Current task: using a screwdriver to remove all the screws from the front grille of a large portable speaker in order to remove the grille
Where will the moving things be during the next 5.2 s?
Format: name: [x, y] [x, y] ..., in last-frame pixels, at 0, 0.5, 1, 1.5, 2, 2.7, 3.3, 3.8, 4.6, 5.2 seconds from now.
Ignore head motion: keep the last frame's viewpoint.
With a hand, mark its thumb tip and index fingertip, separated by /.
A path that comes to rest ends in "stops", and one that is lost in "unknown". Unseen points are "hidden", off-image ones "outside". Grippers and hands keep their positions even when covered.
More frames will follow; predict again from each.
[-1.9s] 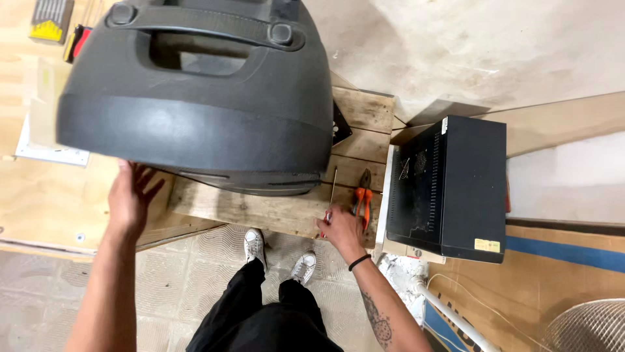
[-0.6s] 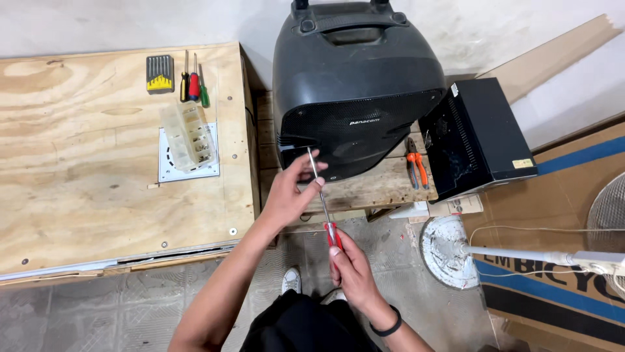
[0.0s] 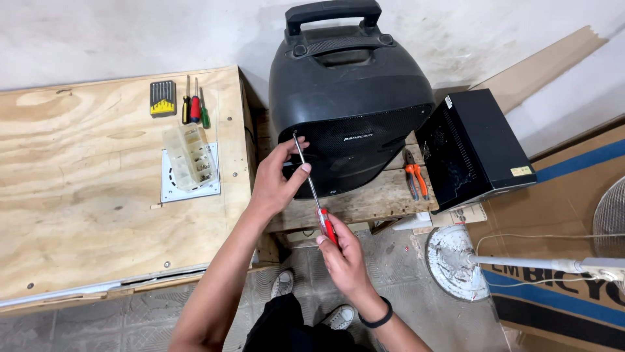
left hand: [309, 164]/[303, 140] [308, 161]/[305, 139] [312, 160]/[320, 149] [311, 163]/[320, 149] [311, 163]/[320, 147] [310, 167]/[319, 148] [309, 167]/[318, 147] [310, 169]/[319, 149] [312, 169]/[319, 149] [316, 180]/[325, 158]
right hand: [319, 236]/[317, 210] [317, 243]/[318, 214] [329, 224]/[315, 207] [322, 237]/[315, 216] [332, 234]/[324, 216] [317, 233]/[297, 225] [315, 238]/[306, 224] [316, 236]/[305, 223] [312, 239]/[324, 221] [314, 240]/[323, 219]

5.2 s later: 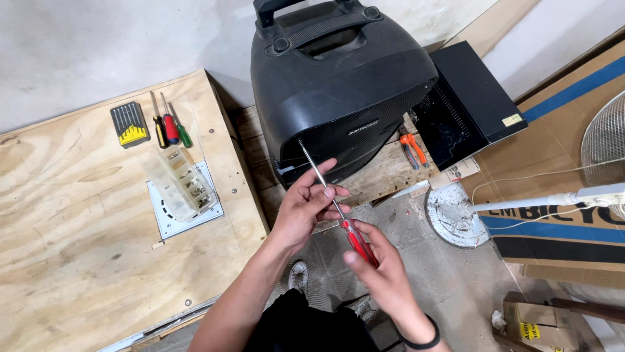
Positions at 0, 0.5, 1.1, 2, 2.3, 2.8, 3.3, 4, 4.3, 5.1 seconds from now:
left hand: [334, 190]/[334, 162] [331, 189]/[330, 161] [330, 189]/[330, 161] [330, 186]/[328, 156] [329, 186]/[328, 157] [327, 185]/[325, 155] [327, 184]/[325, 154] [328, 184]/[324, 154] [327, 185]/[325, 156] [325, 179]/[326, 153]
right hand: [346, 254]/[347, 227] [342, 249]/[347, 226] [351, 249]/[335, 227] [344, 248]/[345, 229] [354, 247]/[328, 241] [348, 250]/[325, 237] [345, 254]/[321, 245] [343, 253]/[341, 245] [355, 248]/[322, 244] [347, 251]/[353, 227]

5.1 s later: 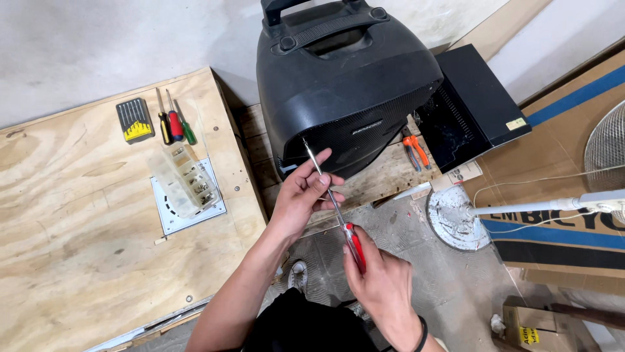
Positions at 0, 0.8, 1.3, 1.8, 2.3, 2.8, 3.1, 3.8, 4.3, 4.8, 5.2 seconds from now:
long red-handled screwdriver: [337, 209] [335, 212] [335, 213] [337, 211] [339, 211] [346, 230] [343, 249] [317, 253] [341, 243] [423, 213] [451, 173]
small grille screw: [304, 139] [303, 141] [303, 142] [304, 140] [302, 143] [296, 179] [243, 227] hidden hidden hidden hidden
left hand: [328, 177]/[329, 151] [324, 178]/[327, 153] [323, 177]/[328, 152] [303, 144]/[314, 142] [301, 148]/[310, 148] [297, 176]/[305, 179] [247, 229]/[243, 223] [195, 195]/[199, 199] [305, 208]/[305, 192] [417, 172]/[417, 153] [447, 144]/[436, 112]
right hand: [348, 249]/[355, 226] [345, 252]/[331, 236] [344, 253]/[333, 234] [351, 248]/[355, 226] [366, 252]/[357, 226] [376, 264]/[368, 241] [372, 272]/[361, 254] [343, 270]/[333, 256] [357, 270]/[354, 244] [424, 250]/[417, 224] [468, 204]/[452, 185]

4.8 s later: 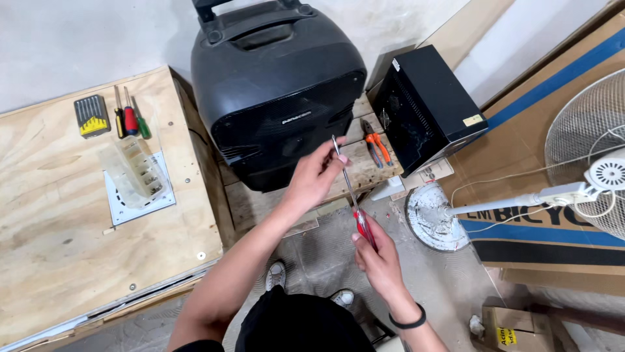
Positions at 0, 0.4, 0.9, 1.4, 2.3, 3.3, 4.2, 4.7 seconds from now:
long red-handled screwdriver: [353, 198] [379, 159] [377, 146] [379, 142] stops
left hand: [344, 158]/[348, 140] [373, 130]/[364, 100] [371, 117]/[360, 90] [375, 113]/[360, 89] [369, 110]/[368, 96] stops
right hand: [354, 234]/[353, 210] [394, 189]/[383, 171] [390, 177]/[381, 159] [394, 174]/[386, 158] [391, 169]/[396, 145] [390, 171]/[369, 167] [384, 176]/[390, 160] [388, 177]/[397, 164]

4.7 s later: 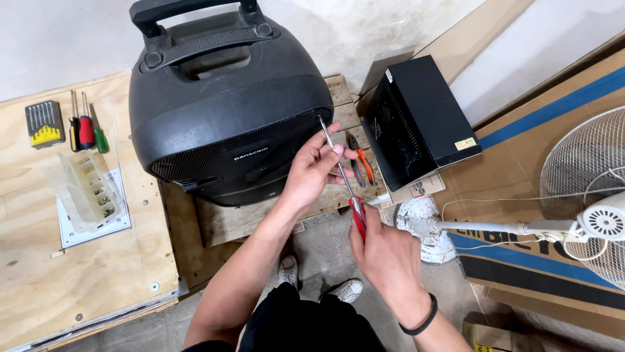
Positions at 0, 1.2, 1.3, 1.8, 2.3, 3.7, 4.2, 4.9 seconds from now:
long red-handled screwdriver: [346, 182] [348, 189] [349, 189] [358, 181] [368, 177] [357, 186] [346, 184] [351, 185]
left hand: [340, 148]/[341, 125] [340, 149]/[343, 127] [342, 150]/[343, 128] [171, 199]/[194, 194] [150, 154]/[174, 150] [254, 200]/[274, 192] [346, 153]/[347, 129] [342, 149]/[342, 123]
right hand: [354, 225]/[366, 209] [364, 216]/[334, 213] [364, 218]/[340, 213] [364, 219]/[369, 200] [373, 211]/[378, 193] [359, 224]/[360, 209] [350, 221]/[359, 201] [350, 225]/[358, 202]

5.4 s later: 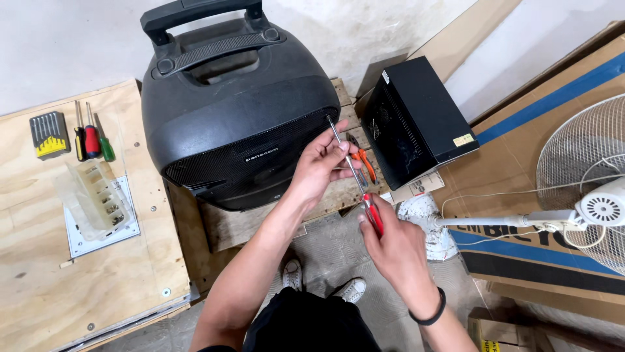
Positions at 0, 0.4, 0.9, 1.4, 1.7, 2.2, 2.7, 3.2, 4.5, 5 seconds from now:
left hand: [346, 145]/[348, 123] [348, 146]/[347, 123] [349, 143]/[348, 121] [349, 144]/[347, 121] [347, 145]/[347, 122] [366, 186]/[373, 180] [337, 120]/[355, 122] [330, 119]/[352, 123] [348, 147]/[351, 129] [328, 119]/[339, 117]
right hand: [364, 219]/[370, 196] [367, 222]/[373, 197] [372, 223]/[377, 198] [371, 219]/[376, 200] [370, 217]/[349, 209] [367, 218]/[373, 197] [370, 217]/[374, 195] [379, 214]/[349, 206] [370, 218]/[371, 193] [380, 219]/[375, 194]

